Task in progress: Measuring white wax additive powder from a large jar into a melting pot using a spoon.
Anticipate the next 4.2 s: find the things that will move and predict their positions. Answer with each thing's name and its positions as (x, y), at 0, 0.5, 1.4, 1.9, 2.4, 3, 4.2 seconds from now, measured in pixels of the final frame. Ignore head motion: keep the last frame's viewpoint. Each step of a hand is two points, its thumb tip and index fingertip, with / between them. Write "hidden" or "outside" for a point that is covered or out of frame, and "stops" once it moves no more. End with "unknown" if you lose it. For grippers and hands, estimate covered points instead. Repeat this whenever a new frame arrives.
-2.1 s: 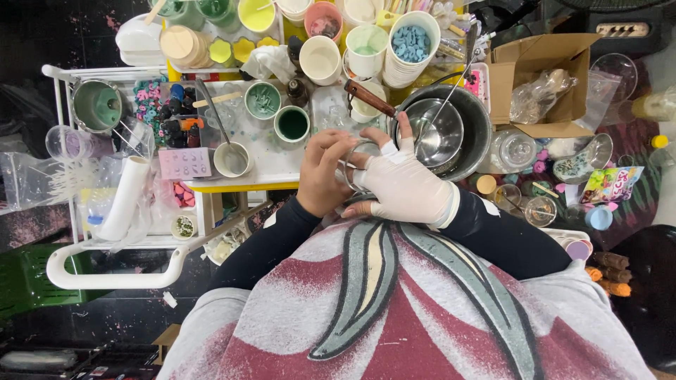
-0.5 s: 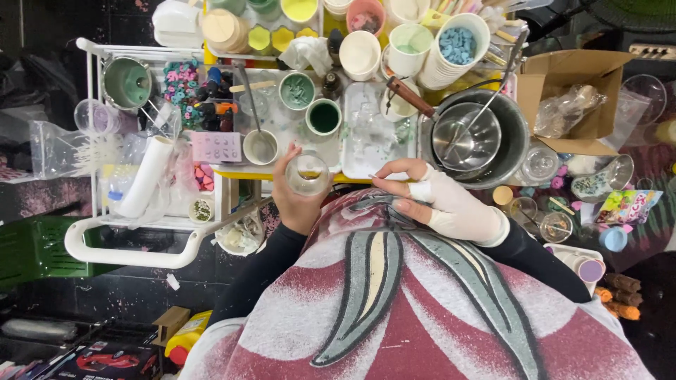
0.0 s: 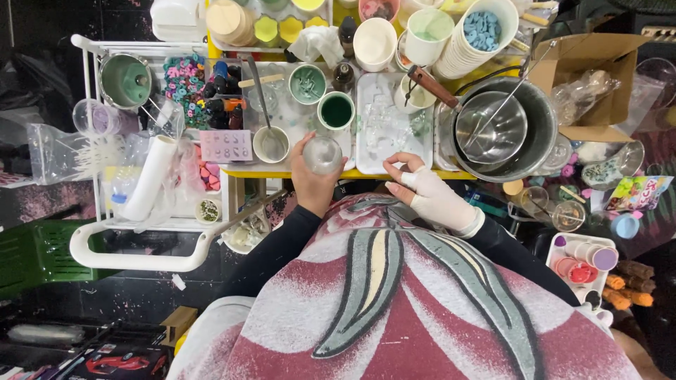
white candle wick with metal tab: hidden hidden hidden hidden hidden (319, 27) (361, 122)
left hand: (345, 160)/(310, 136) (336, 168)/(293, 132) (342, 55)/(349, 45) (328, 48)/(335, 43) (324, 38)/(329, 33) (331, 39)/(334, 16) (343, 133)/(345, 130)
right hand: (389, 191)/(380, 170) (397, 172)/(381, 161) (397, 193)/(382, 177) (401, 194)/(388, 176) (399, 188)/(386, 172) (399, 185)/(386, 170) (385, 152)/(373, 111)

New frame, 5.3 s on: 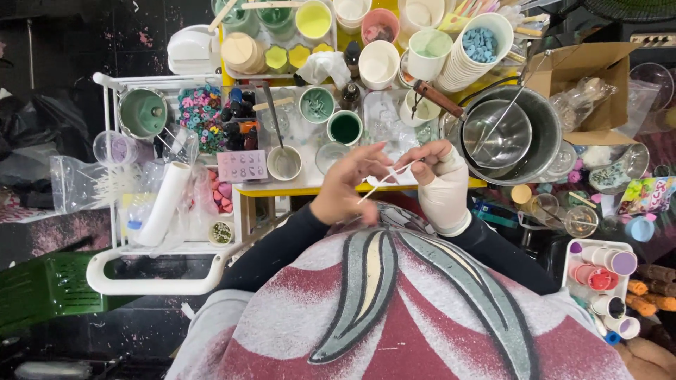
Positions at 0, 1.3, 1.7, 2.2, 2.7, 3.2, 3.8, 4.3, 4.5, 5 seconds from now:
small clear glass cup: (332, 158) (332, 158) (332, 158) (332, 158) (332, 158) (332, 158) (333, 169) (353, 202) (360, 204) (370, 202)
white candle wick with metal tab: (386, 180) (423, 190) (438, 176) (398, 179) (402, 175) (405, 173) (407, 183) (428, 177) stops
left hand: (358, 220)/(380, 143) (452, 190)/(457, 167) (422, 189)/(432, 172) (388, 178)/(402, 160) (383, 185)/(392, 161) (344, 182)/(310, 142) (343, 178)/(320, 150) (354, 231)/(372, 170) (354, 238)/(379, 175) (360, 237)/(394, 187)
right hand: (415, 168)/(419, 159) (459, 180)/(456, 170) (462, 171)/(459, 165) (382, 190)/(380, 176) (380, 181)/(376, 170) (389, 184)/(389, 178) (389, 196)/(389, 190) (402, 190)/(404, 180) (397, 193)/(399, 182) (404, 191)/(403, 179)

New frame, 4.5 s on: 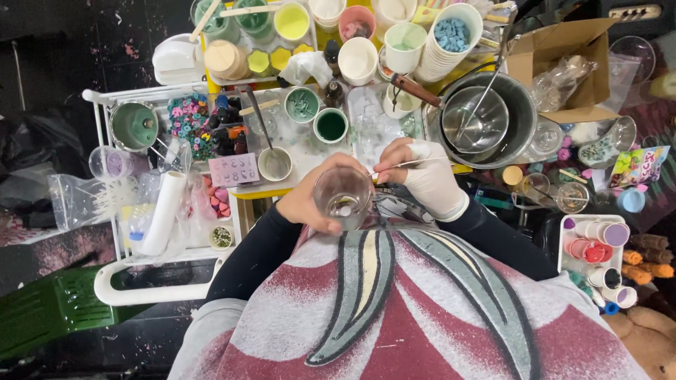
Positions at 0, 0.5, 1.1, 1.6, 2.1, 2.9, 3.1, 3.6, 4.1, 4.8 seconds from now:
small clear glass cup: (343, 196) (352, 193) (331, 199) (330, 196) (357, 210) (349, 168) (359, 161) (359, 170) (360, 178) (360, 176)
white candle wick with metal tab: (407, 164) (408, 163) (390, 174) (396, 172) (406, 172) (389, 168) (363, 170) hidden hidden hidden
left hand: (340, 228)/(360, 167) (344, 227)/(375, 177) (317, 236)/(355, 185) (317, 237)/(356, 183) (344, 239)/(376, 189) (363, 192)/(358, 139) (370, 177)/(359, 128) (374, 171)/(361, 136) (368, 168)/(363, 146) (365, 160)/(359, 146)
right hand: (380, 183)/(380, 172) (385, 180)/(384, 169) (425, 172)/(420, 166) (401, 175)/(397, 157) (407, 188)/(389, 148) (405, 176)/(410, 161) (375, 182)/(384, 173) (367, 167)/(366, 156) (364, 173)/(363, 153) (364, 171)/(366, 152)

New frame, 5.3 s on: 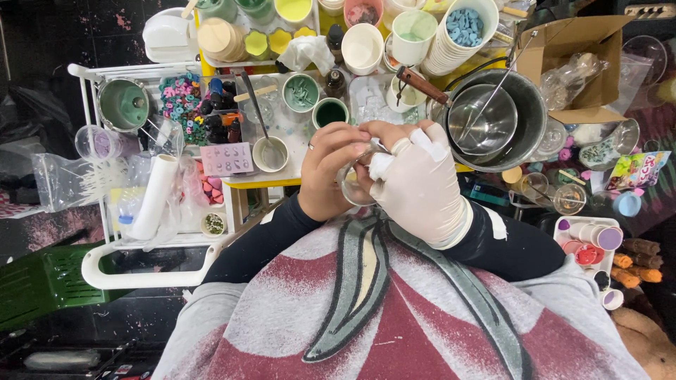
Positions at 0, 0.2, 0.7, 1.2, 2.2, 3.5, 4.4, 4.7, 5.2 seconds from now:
small clear glass cup: (358, 177) (357, 177) (355, 177) (353, 170) (363, 184) (364, 189) (371, 187) (366, 160) (372, 162)
left hand: (369, 163)/(360, 146) (371, 164)/(358, 146) (359, 159)/(354, 146) (375, 170)/(352, 138) (370, 193)/(374, 146) (379, 188)/(380, 154) (377, 191)/(385, 152) (387, 170)/(364, 130) (384, 167)/(359, 134)
right hand: (362, 172)/(367, 155) (360, 170)/(364, 154) (358, 168)/(360, 151) (356, 166)/(357, 145) (364, 220)/(373, 185) (360, 214)/(354, 182) (363, 213)/(360, 176) (367, 197)/(364, 166) (374, 195)/(383, 178)

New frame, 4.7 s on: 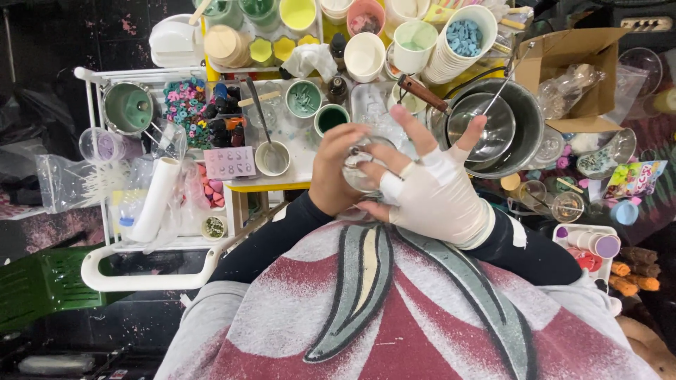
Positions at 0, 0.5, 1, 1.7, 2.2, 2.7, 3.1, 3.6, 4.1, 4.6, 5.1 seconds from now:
small clear glass cup: (367, 166) (373, 167) (368, 173) (364, 172) (368, 165) (362, 157) (352, 168) (357, 171) stops
left hand: (388, 176)/(365, 137) (385, 173)/(361, 140) (378, 167)/(357, 148) (378, 164)/(357, 148) (362, 153)/(368, 153) (369, 158)/(352, 135) (369, 165)/(341, 137) (375, 177)/(348, 145) (375, 175)/(353, 142) (372, 179)/(349, 145) (371, 179)/(350, 145)
right hand: (368, 202)/(365, 171) (374, 200)/(383, 184) (355, 212)/(358, 179) (354, 211)/(350, 175) (343, 211)/(351, 152) (360, 199)/(362, 167) (360, 208)/(353, 179) (367, 178)/(374, 170) (383, 156)/(375, 160) (361, 191)/(365, 159) (367, 174)/(378, 163)

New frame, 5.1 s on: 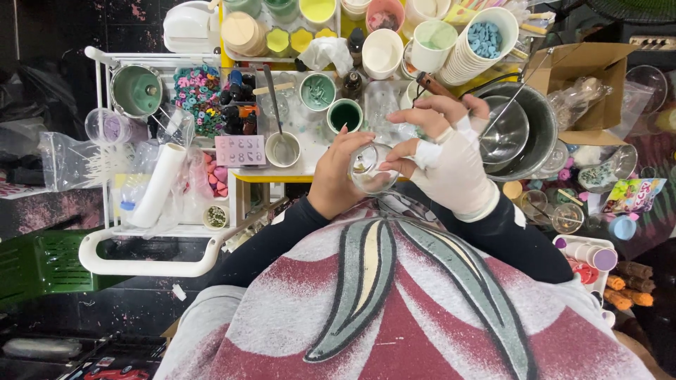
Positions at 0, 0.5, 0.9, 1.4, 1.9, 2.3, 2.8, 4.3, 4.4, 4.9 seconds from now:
small clear glass cup: (372, 168) (367, 161) (335, 158) (334, 151) stops
white candle wick with metal tab: (370, 170) (368, 159) (335, 155) (337, 152) (342, 148) (342, 148) (342, 148) hidden hidden hidden
left hand: (385, 174)/(368, 138) (385, 174)/(368, 132) (352, 169)/(331, 137) (354, 160)/(325, 136) (361, 161)/(319, 132) (347, 132)/(323, 105) (344, 150)/(337, 141) (539, 225)/(543, 224) (551, 220)/(552, 219) (557, 186)/(559, 182)
right hand: (385, 168)/(396, 157) (388, 170)/(397, 162) (421, 168)/(428, 164) (429, 194)/(435, 189) (461, 182)/(465, 179) (471, 185)/(474, 183) (471, 180)/(473, 178) (564, 174)/(563, 175) (556, 177)/(564, 173) (545, 165)/(576, 147)

